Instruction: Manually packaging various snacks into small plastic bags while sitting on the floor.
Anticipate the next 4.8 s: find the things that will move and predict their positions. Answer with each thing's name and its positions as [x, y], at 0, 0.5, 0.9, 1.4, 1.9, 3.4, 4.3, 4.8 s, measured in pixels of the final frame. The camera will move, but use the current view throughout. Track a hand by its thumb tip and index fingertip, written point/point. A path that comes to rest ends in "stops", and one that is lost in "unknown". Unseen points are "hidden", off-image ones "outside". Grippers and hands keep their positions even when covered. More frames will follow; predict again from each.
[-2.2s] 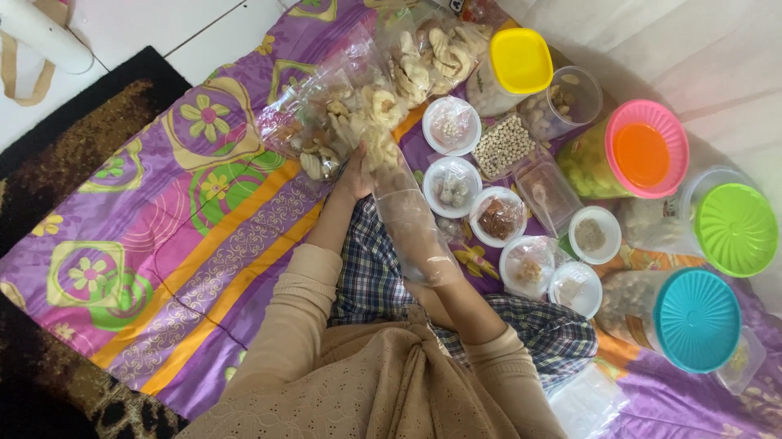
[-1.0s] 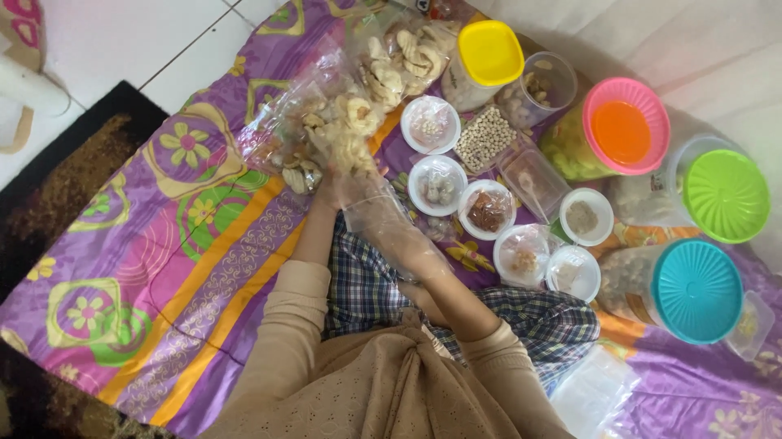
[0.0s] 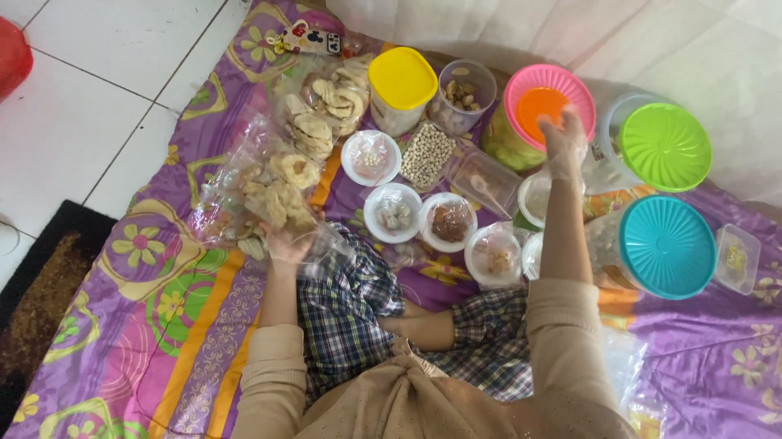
clear zip bag of snacks: [299, 229] [306, 230] [306, 230] [307, 230] [309, 236] [306, 241] [308, 244] [314, 253]
round orange lid: [542, 112] [540, 99] [542, 95] [488, 83] [472, 90] [467, 86] hidden hidden
square yellow lid: [402, 77] [402, 77] [402, 77] [402, 77] [402, 77] [402, 77] [467, 79] [468, 89]
left hand: [257, 214]/[293, 200] [274, 214]/[305, 205] [265, 220]/[308, 201] [276, 219]/[303, 208] [270, 225]/[305, 205] [265, 235]/[299, 211] [265, 234]/[303, 207] [272, 239]/[311, 210]
right hand: [531, 120]/[563, 106] [537, 113]/[562, 113] [553, 108]/[569, 123] [502, 118]/[502, 109] [477, 108]/[483, 118] [455, 118]/[475, 89] [459, 100]/[463, 100] [408, 95]/[405, 93]

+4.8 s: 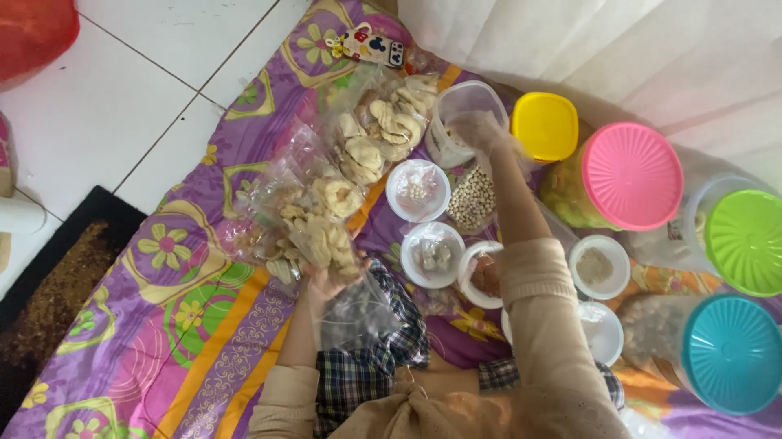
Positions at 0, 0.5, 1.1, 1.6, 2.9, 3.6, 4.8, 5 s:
clear zip bag of snacks: [345, 283] [345, 285] [348, 286] [354, 278] [336, 266] [333, 262] [344, 261] [343, 262]
square yellow lid: [545, 126] [545, 126] [545, 126] [545, 126] [545, 126] [545, 126] [474, 126] [467, 132]
left hand: [304, 262]/[347, 235] [306, 263]/[358, 228] [311, 266]/[362, 230] [323, 259]/[354, 232] [301, 246]/[342, 247] [305, 236]/[334, 235] stops
right hand: [470, 121]/[467, 116] [470, 138]/[461, 131] [441, 139]/[448, 143] [448, 133]/[448, 126] [356, 361]/[358, 352] [488, 237]/[488, 224] [469, 157]/[472, 150] [466, 163]/[468, 149]

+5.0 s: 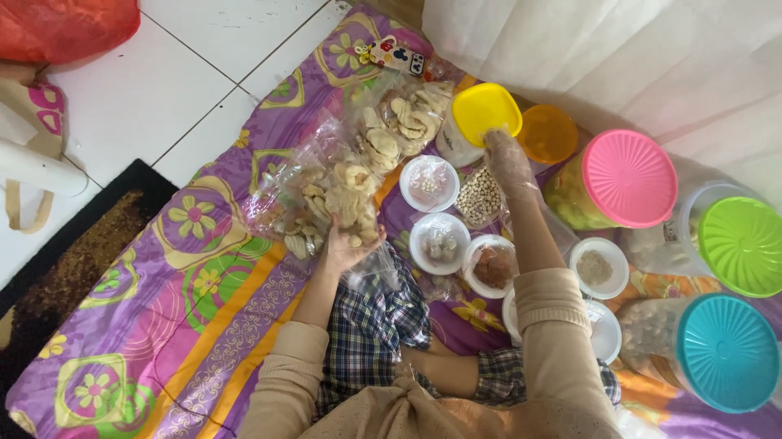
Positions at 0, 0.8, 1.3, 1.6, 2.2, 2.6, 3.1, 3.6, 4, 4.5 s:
clear zip bag of snacks: [363, 238] [357, 246] [411, 263] [447, 298] [460, 311] [470, 321] [465, 326] [464, 332] stops
square yellow lid: [486, 113] [475, 131] stops
left hand: [334, 207]/[376, 211] [332, 216]/[366, 220] [377, 237]/[416, 246] [411, 268]/[446, 280] [453, 330]/[425, 298] [461, 342]/[446, 283] [447, 329]/[445, 292] [453, 324]/[453, 300] [455, 325]/[457, 302] [453, 340]/[451, 300]
right hand: [482, 151]/[484, 138] [480, 230]/[482, 212] [487, 310]/[492, 303] [468, 342]/[494, 326] [499, 323]/[500, 324] [495, 336]/[497, 335] [486, 353]/[476, 342] [459, 343]/[457, 318] [446, 348]/[445, 314] [484, 348]/[478, 341]

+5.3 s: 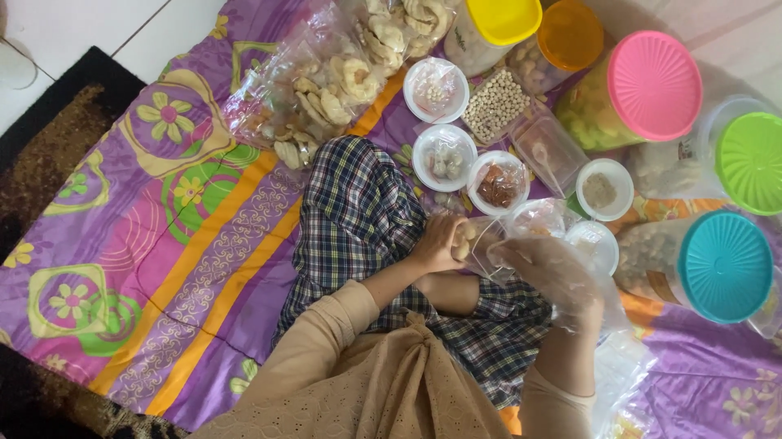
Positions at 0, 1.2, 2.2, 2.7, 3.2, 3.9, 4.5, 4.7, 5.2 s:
clear zip bag of snacks: [480, 245] [481, 240] [465, 242] [460, 242] [461, 243] [491, 249] [485, 241] stops
small packet of white round snacks: [436, 90] [436, 90] [439, 87] [436, 83] [438, 87] [538, 75] [578, 225] [569, 225] [588, 227]
right hand: [498, 247]/[493, 251] [450, 84]/[455, 72] [434, 102]/[445, 92] [403, 99]/[426, 100] [424, 95]/[428, 106] [537, 67]/[534, 83] [607, 217]/[594, 215] [609, 220]/[583, 212] [606, 225]/[601, 219]

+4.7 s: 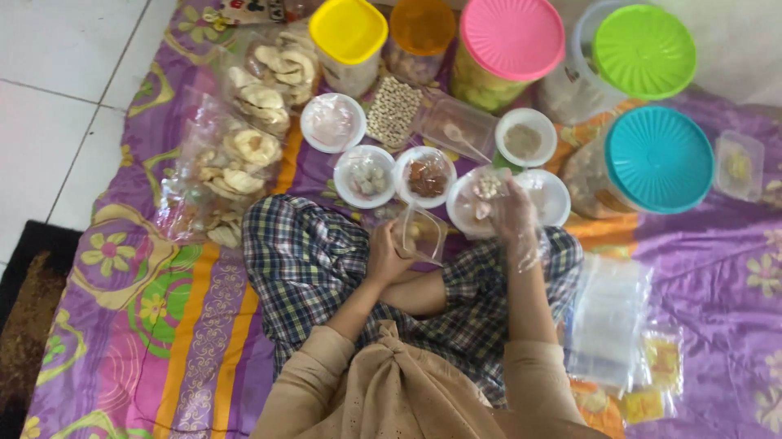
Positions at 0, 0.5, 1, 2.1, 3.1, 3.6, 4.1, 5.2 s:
clear zip bag of snacks: [419, 234] [425, 231] [430, 228] [426, 235] [429, 231] [442, 238] [448, 249] [443, 257]
small packet of white round snacks: [487, 187] [493, 183] [499, 184] [426, 234] hidden hidden hidden hidden
left hand: [414, 254]/[397, 219] [419, 253]/[406, 214] [424, 249]/[407, 208] [427, 248]/[413, 215] [426, 252]/[413, 214] [424, 260]/[421, 221] [429, 266]/[425, 229] [433, 270]/[422, 236]
right hand: [515, 167]/[493, 170] [504, 175]/[498, 171] [495, 185]/[502, 186] [443, 232]/[436, 233] [468, 221]/[474, 222] [398, 187]/[394, 157] [399, 217]/[387, 207] [379, 208]/[372, 201]

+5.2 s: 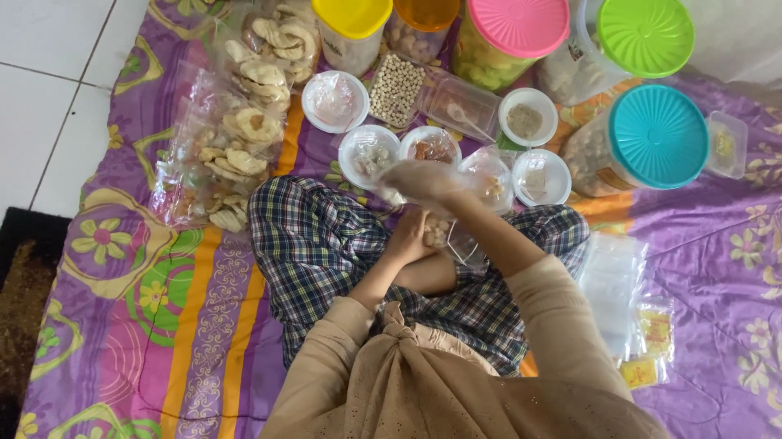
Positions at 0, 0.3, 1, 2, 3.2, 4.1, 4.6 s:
clear zip bag of snacks: [450, 237] [449, 229] [432, 214] stops
small packet of pale snack lumps: [391, 193] [490, 131] [512, 164] [505, 173] [501, 171] [504, 177] [498, 178]
left hand: [440, 250]/[429, 216] [437, 248]/[431, 209] [439, 228]/[414, 196] [437, 228]/[415, 196] stops
right hand: [389, 187]/[381, 181] [493, 142]/[484, 136] [507, 170]/[507, 159] [507, 166]/[497, 165] [500, 167]/[502, 151] [512, 166]/[503, 177] [515, 165]/[494, 170]

